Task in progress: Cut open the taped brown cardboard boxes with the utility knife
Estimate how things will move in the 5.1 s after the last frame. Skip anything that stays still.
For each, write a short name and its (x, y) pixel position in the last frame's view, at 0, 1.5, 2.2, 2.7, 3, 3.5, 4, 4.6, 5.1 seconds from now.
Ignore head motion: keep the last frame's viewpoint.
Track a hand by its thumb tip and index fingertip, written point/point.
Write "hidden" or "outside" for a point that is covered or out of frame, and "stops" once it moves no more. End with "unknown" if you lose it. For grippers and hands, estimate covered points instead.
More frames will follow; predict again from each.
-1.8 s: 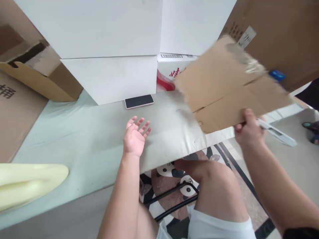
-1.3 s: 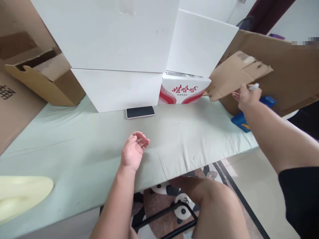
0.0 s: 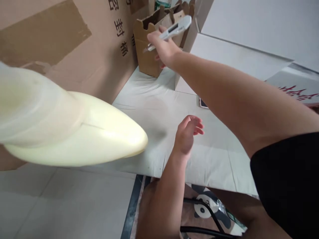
white utility knife: (170, 32) outside outside outside outside outside outside outside outside
taped brown cardboard box: (152, 48) (236, 169) (238, 152) (216, 145) (215, 110) (247, 135) (243, 136) (243, 135) (247, 135)
left hand: (198, 118)/(200, 124) (258, 138)/(259, 129) (246, 142)/(233, 128) (229, 135)/(234, 132) (192, 116)/(197, 116) (241, 144)/(224, 148) (232, 141)/(225, 153) (278, 176)/(285, 165) (288, 177)/(285, 166)

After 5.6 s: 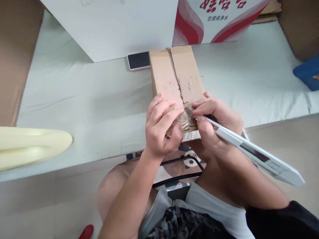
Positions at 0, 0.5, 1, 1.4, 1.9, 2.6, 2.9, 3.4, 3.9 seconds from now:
white utility knife: (248, 149) (258, 139) (258, 134) (273, 129) (277, 125) (277, 108) (278, 110) (288, 119) (285, 114)
taped brown cardboard box: (177, 86) (178, 87) (179, 87) (179, 87) (179, 87) (183, 88) (182, 87) (167, 87) (173, 137)
left hand: (178, 124)/(184, 112) (181, 125)/(185, 112) (180, 126)/(184, 111) (180, 126)/(185, 110) (179, 125)/(185, 110) (190, 134)/(174, 102) (180, 130)/(165, 101) (137, 115)/(146, 97) (126, 98)/(129, 109)
right hand: (194, 119)/(194, 122) (202, 117)/(197, 122) (195, 118)/(192, 124) (205, 116)/(200, 122) (205, 116)/(201, 125) (211, 114)/(211, 128) (213, 114)/(212, 128) (246, 109)/(224, 115) (263, 82)/(247, 83)

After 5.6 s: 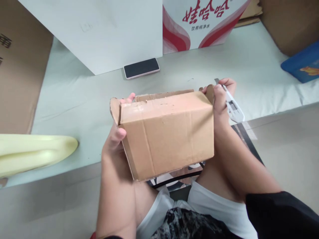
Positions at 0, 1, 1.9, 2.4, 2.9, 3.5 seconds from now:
white utility knife: (230, 103) (199, 106) (221, 96) (185, 131) (198, 141) (209, 129)
taped brown cardboard box: (167, 134) (153, 104) (152, 110) (151, 103) (145, 110) (138, 121)
right hand: (214, 85)/(218, 84) (180, 105)/(200, 92) (209, 88)/(221, 85) (176, 125)/(180, 116) (174, 135)/(183, 125) (190, 113)/(197, 115)

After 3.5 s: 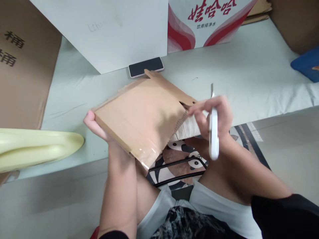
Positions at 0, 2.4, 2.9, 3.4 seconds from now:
white utility knife: (213, 127) outside (301, 4) (97, 56)
taped brown cardboard box: (142, 118) outside (261, 5) (261, 5)
left hand: (91, 110)/(114, 110) (102, 94)/(115, 99) (71, 109)/(93, 109) (28, 128)/(49, 126)
right hand: (194, 111)/(202, 113) outside (252, 15)/(257, 18) (70, 69)/(82, 69)

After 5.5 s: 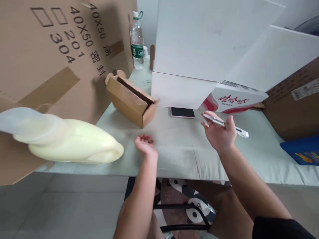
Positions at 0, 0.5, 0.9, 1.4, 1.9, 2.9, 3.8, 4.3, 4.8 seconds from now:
white utility knife: (227, 125) (233, 155) (235, 151) (279, 158) (307, 185) (272, 172) (285, 177) (242, 168) (239, 170)
taped brown cardboard box with rounded tabs: (131, 100) (150, 102) (165, 108) (233, 138) (260, 148) (231, 153) (225, 148) (211, 145) (205, 147)
left hand: (138, 135)/(141, 137) (150, 117)/(147, 111) (170, 119)/(166, 112) (218, 170)/(230, 154) (237, 196)/(247, 191) (225, 154)/(222, 147) (192, 142)/(190, 142) (191, 139)/(185, 132) (190, 131)/(179, 117)
right hand: (227, 116)/(202, 116) (225, 144)/(207, 146) (234, 140)/(213, 143) (290, 149)/(251, 143) outside/(252, 171) (249, 160)/(248, 158) (271, 187)/(267, 164) (222, 161)/(239, 156) (223, 159)/(233, 156)

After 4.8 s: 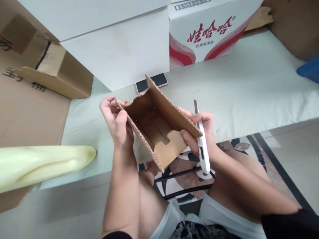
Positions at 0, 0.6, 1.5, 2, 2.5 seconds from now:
white utility knife: (202, 141) (202, 148) (202, 124) (201, 121) (214, 125)
taped brown cardboard box with rounded tabs: (156, 125) (159, 130) (150, 116) (149, 116) (159, 109)
left hand: (125, 113)/(114, 98) (138, 112)/(138, 102) (115, 112)/(120, 103) (113, 114)/(115, 101) (126, 108)/(128, 100)
right hand: (183, 132)/(193, 125) (179, 161)/(180, 135) (187, 116)/(188, 114) (185, 115)/(187, 117) (193, 116)/(196, 110)

